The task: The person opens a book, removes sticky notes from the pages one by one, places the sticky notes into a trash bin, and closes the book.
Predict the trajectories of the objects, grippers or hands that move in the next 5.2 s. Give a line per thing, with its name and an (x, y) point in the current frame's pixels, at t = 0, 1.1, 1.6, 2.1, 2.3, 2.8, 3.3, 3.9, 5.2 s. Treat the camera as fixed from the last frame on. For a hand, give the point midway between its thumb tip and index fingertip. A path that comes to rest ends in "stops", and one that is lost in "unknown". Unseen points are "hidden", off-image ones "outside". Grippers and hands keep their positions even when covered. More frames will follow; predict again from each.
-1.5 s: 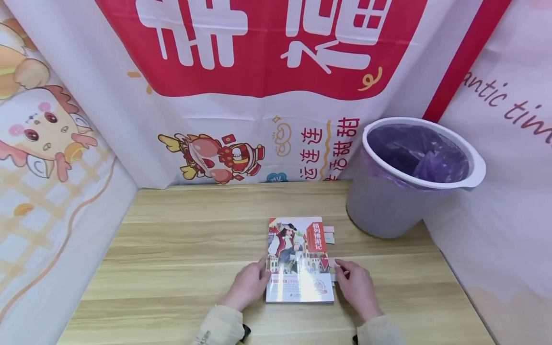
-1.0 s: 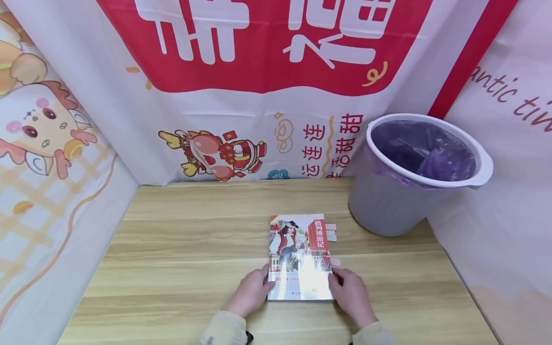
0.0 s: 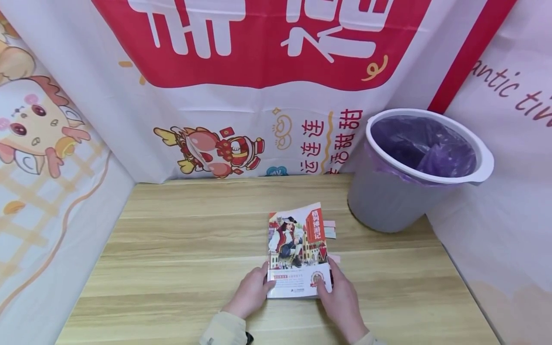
illustrated paperback book: (298, 252) (293, 252) (286, 252) (274, 252) stops
left hand: (267, 271) (267, 277) (254, 276) (207, 250) (199, 245) (225, 236) (251, 242) (257, 244) (276, 265)
right hand: (319, 266) (280, 270) (268, 272) (253, 279) (251, 282) (252, 286) (253, 287) (257, 284) (291, 253)

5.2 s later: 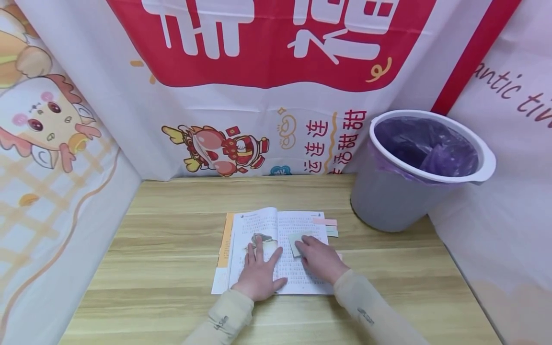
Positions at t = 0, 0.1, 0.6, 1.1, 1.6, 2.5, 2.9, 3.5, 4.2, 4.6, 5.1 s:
green square sticky note: (302, 244) (302, 244) (302, 244) (301, 240) (301, 236) (305, 232) (312, 224) (332, 199) (395, 157) (436, 129) (440, 126)
left hand: (279, 261) (279, 263) (283, 274) stops
right hand: (294, 250) (294, 249) (293, 246) (294, 245) (298, 243) (305, 232) (313, 224) (336, 203) (392, 158) (431, 130) (435, 128)

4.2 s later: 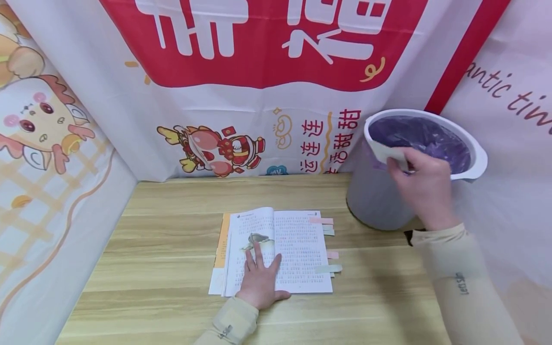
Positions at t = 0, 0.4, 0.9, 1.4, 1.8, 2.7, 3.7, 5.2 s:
green square sticky note: (389, 155) (429, 128) (433, 124) (427, 128) (421, 135) hidden hidden hidden
right hand: (385, 157) (423, 129) (428, 127) (421, 130) (416, 132) (419, 126) (356, 185) (327, 245)

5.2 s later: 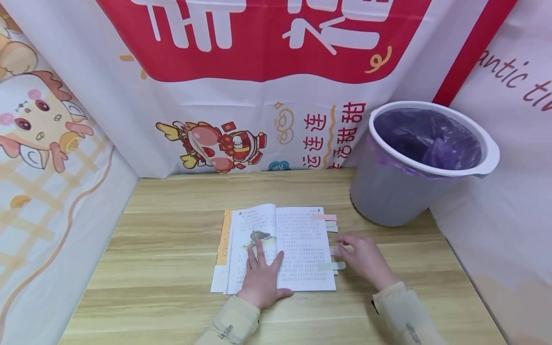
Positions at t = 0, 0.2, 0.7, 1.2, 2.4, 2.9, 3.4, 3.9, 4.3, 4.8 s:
green sticky note strip: (331, 266) (331, 266) (331, 266) (329, 265) (328, 265) (327, 266) (329, 261) (333, 251) (346, 238) (382, 210)
right hand: (330, 243) (330, 251) (330, 261) (329, 265) (330, 265) (330, 264) (331, 262) (338, 255) (351, 240) (393, 216)

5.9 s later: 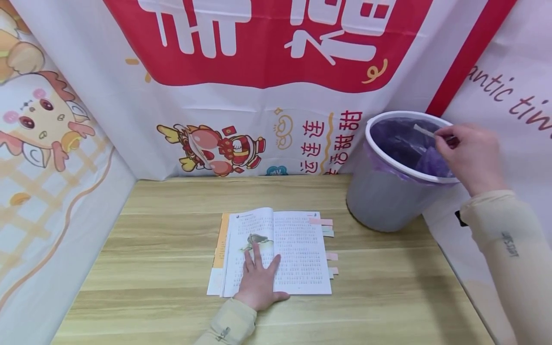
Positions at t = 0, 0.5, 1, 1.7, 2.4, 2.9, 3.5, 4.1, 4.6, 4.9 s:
green sticky note strip: (425, 131) (407, 140) (404, 147) hidden hidden hidden hidden hidden hidden hidden
right hand: (432, 138) (413, 142) (407, 144) (375, 171) (352, 223) (347, 229) (339, 224) (324, 216) (316, 217) (315, 218)

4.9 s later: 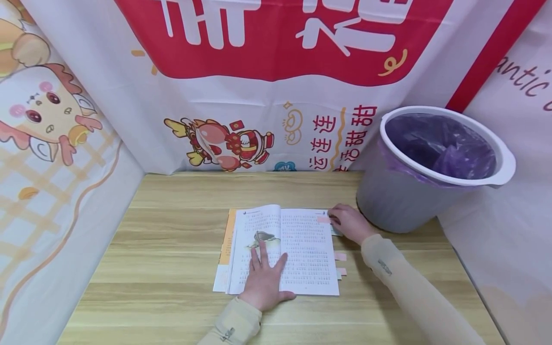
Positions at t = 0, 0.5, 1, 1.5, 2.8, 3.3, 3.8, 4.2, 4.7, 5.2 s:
pink sticky note strip: (327, 219) (326, 219) (326, 219) (326, 219) (335, 248) (339, 260) (350, 252) (377, 232) (436, 166) (435, 134)
right hand: (324, 217) (324, 220) (325, 221) (327, 220) (337, 249) (342, 262) (355, 256) (381, 237) (443, 172) (441, 137)

